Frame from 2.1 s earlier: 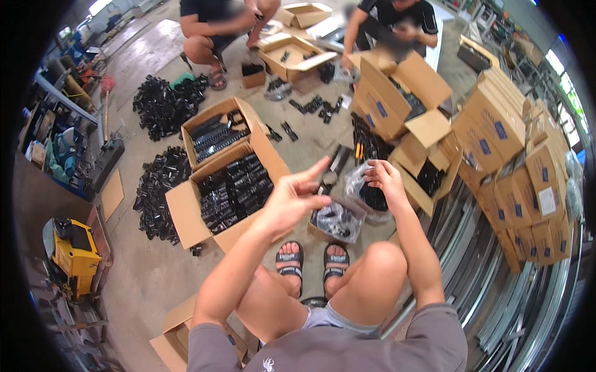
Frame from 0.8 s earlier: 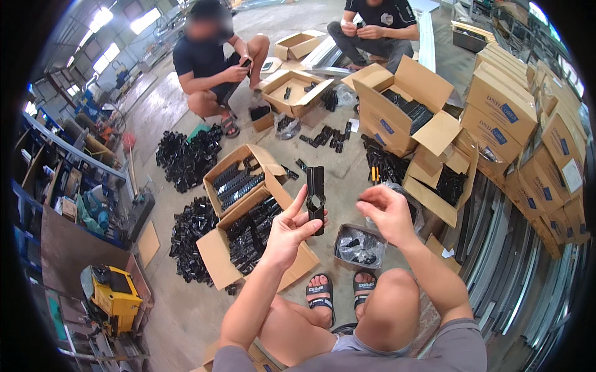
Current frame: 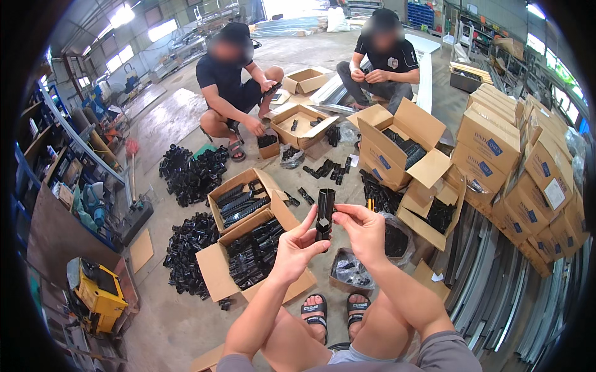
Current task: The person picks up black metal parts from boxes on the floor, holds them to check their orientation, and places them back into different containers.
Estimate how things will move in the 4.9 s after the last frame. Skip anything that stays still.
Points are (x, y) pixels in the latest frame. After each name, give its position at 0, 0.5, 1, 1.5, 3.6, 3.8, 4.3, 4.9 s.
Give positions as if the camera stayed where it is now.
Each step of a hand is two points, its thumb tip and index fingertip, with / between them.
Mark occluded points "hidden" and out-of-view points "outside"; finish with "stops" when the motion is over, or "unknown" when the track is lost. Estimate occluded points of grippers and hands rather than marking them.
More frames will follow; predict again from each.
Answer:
black metal pipe clamp: (325, 216) (332, 214) (331, 213) (333, 213) (336, 217) stops
left hand: (328, 245)/(313, 205) (334, 244)/(321, 206) (334, 242)/(321, 205) (333, 242)/(323, 206) (335, 248)/(327, 211) stops
right hand: (335, 215)/(335, 206) (344, 215)/(343, 208) (343, 216)/(344, 207) (344, 213)/(344, 207) (346, 218)/(350, 226) (346, 216)/(348, 221) (347, 215)/(349, 212) (361, 206)/(355, 224)

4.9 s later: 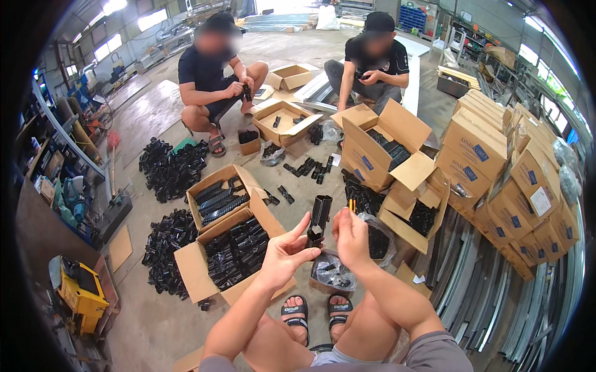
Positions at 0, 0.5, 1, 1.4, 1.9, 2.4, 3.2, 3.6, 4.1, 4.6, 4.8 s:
black metal pipe clamp: (319, 221) (320, 245) (312, 221) (284, 227) (315, 243) (312, 249) (311, 245) (304, 251) (317, 246) (323, 239) (318, 243)
small black bolt: hidden hidden hidden hidden hidden hidden hidden hidden hidden (339, 217) (320, 230)
left hand: (317, 253)/(307, 212) (312, 261)/(319, 231) (295, 227)/(294, 219) (291, 227)/(297, 223) (322, 258)/(314, 243) (323, 267)/(309, 246) (306, 263)/(309, 236) (299, 264)/(306, 241) (308, 259)/(314, 237) (305, 257)/(312, 238) (303, 257)/(308, 236)
right hand: (344, 209)/(336, 227) (327, 230)/(328, 223) (320, 236)/(322, 218) (306, 248)/(308, 231) (321, 231)/(319, 221) (321, 237)/(317, 224) (367, 235)/(367, 236) (362, 244)/(365, 243) (368, 240)/(370, 237) (342, 224)/(341, 218) (324, 233)/(322, 227)

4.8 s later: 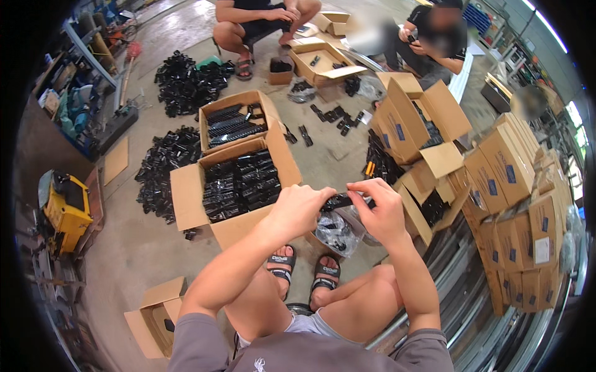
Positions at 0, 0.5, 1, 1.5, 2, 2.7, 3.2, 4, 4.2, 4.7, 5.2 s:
black metal pipe clamp: (339, 201) (329, 200) (341, 194) (349, 196) (345, 205) (322, 187) (322, 184) (320, 181) (325, 180) (340, 180) (341, 179)
left hand: (316, 211)/(329, 190) (313, 214)/(323, 191) (325, 212)/(339, 184) (339, 219)/(351, 181) (338, 224)/(347, 187) (316, 202)/(322, 168) (316, 198)/(319, 167) (315, 198)/(317, 164) (321, 197)/(323, 161) (334, 200)/(336, 158) (335, 201)/(335, 160)
right hand: (351, 193)/(352, 186) (337, 203)/(337, 197) (367, 185)/(364, 174) (372, 187)/(371, 173) (367, 183)/(365, 174) (333, 240)/(333, 242) (330, 244)/(331, 244) (341, 235)/(340, 234) (363, 204)/(363, 201) (358, 178)/(360, 167) (357, 178)/(360, 169)

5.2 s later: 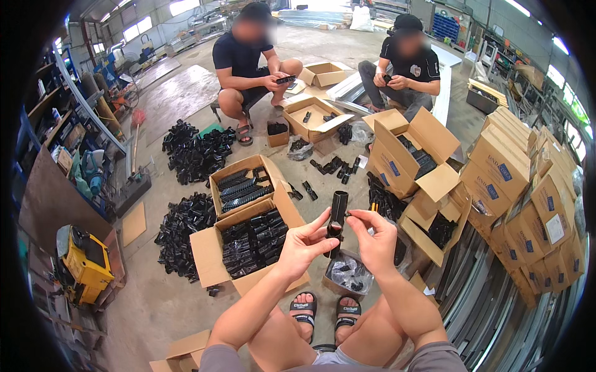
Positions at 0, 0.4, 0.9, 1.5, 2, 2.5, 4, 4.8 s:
black metal pipe clamp: (336, 223) (337, 225) (336, 226) (335, 227) (344, 230) (317, 228) hidden hidden
left hand: (334, 243)/(329, 208) (335, 244)/(330, 210) (334, 243)/(330, 211) (334, 246)/(330, 211) (338, 251)/(338, 218) (305, 247)/(317, 214) (250, 214)/(247, 217) (254, 217)/(250, 220)
right hand: (349, 220)/(351, 212) (351, 221)/(354, 213) (353, 221)/(355, 217) (353, 222)/(354, 220) (359, 215)/(362, 239) (373, 215)/(374, 239) (353, 225)/(352, 241) (382, 215)/(383, 215)

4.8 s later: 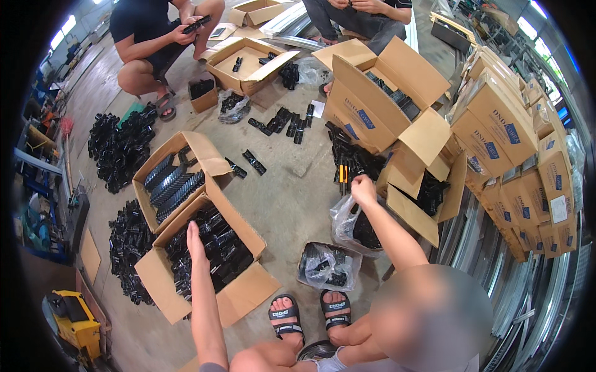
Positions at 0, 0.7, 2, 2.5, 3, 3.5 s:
black metal pipe clamp: hidden hidden (321, 205) (291, 254) (321, 304) (331, 271)
bunch of black metal clamp halves: (355, 159) (354, 165) (306, 185) stops
left hand: (193, 223)/(191, 222) (190, 232)/(189, 230) (197, 231)/(183, 223) (282, 254)/(310, 249) (321, 328)/(325, 307) (338, 304)/(331, 272)
right hand: (354, 181)/(355, 179) (360, 179)/(374, 154) (313, 193)/(317, 192) (296, 262)/(314, 232) (325, 281)/(323, 258) (334, 252)/(334, 227)

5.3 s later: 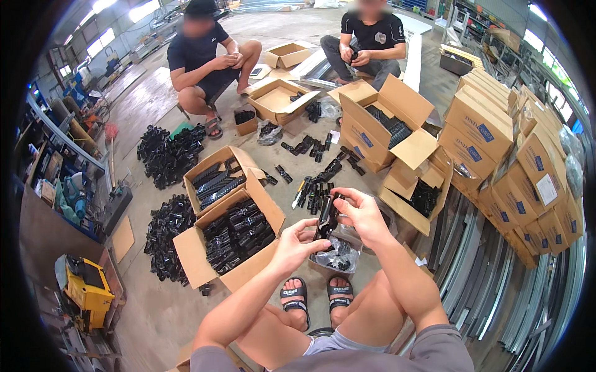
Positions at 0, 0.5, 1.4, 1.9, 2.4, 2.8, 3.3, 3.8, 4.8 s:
black metal pipe clamp: (327, 219) (322, 224) (309, 225) (313, 226) (309, 229) (312, 228) (308, 227) (305, 229) (314, 217)
small black bolt: hidden hidden hidden hidden hidden (365, 207) (312, 220) (308, 226) hidden
left hand: (329, 244)/(323, 222) (328, 250)/(320, 223) (308, 252)/(303, 216) (296, 242)/(306, 216) (293, 244)/(302, 221) (298, 243)/(304, 219) (296, 242)/(302, 217) (293, 242)/(299, 219) (305, 241)/(311, 205)
right hand: (336, 201)/(331, 191) (325, 210)/(325, 198) (370, 177)/(360, 171) (368, 228)/(368, 224) (369, 224)/(370, 223) (372, 214)/(370, 206) (317, 223)/(316, 218) (314, 227)/(312, 224) (329, 204)/(323, 198)

